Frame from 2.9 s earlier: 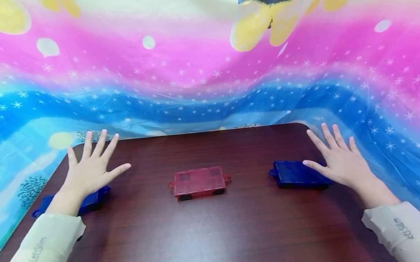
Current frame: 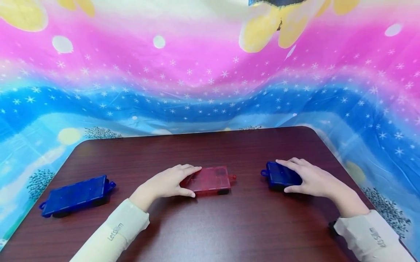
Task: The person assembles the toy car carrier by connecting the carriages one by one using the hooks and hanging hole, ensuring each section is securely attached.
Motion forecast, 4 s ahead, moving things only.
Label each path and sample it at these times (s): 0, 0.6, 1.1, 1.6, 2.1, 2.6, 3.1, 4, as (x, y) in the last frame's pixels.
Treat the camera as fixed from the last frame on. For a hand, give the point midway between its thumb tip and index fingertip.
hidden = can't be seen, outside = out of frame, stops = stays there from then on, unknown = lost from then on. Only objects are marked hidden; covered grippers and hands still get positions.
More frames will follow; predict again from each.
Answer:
blue toy carriage: (294, 175) (279, 175) (269, 173) (264, 176) stops
left hand: (200, 183) (200, 183) (200, 183) (200, 183) (200, 183) (199, 182) (177, 178) (129, 174)
right hand: (283, 176) (268, 174) (258, 173) (253, 176) (253, 176) (255, 175) (242, 172) (214, 177)

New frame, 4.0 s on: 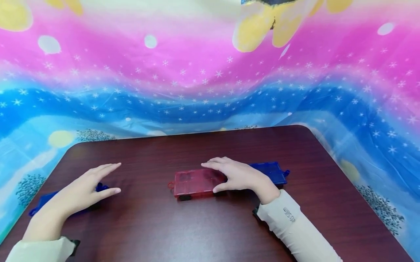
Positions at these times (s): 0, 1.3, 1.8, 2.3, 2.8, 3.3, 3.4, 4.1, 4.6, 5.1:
blue toy carriage: (68, 199) (75, 197) (84, 193) (96, 191) (110, 189) (123, 187) (126, 187) (135, 188) (140, 189) (142, 189)
left hand: (122, 177) (99, 194) (109, 192) (121, 191) (135, 189) (148, 188) (149, 188) (159, 190) (164, 189) (165, 189)
right hand: (209, 178) (197, 185) (198, 186) (199, 187) stops

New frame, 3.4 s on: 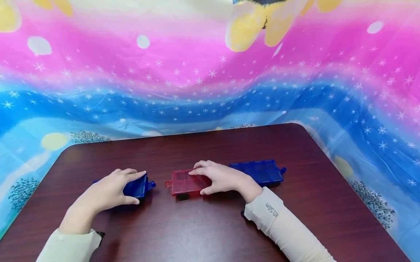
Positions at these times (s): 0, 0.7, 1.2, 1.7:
blue toy carriage: (121, 188) (130, 189) (135, 189) (137, 190)
left hand: (145, 188) (154, 190) (160, 190) (160, 189)

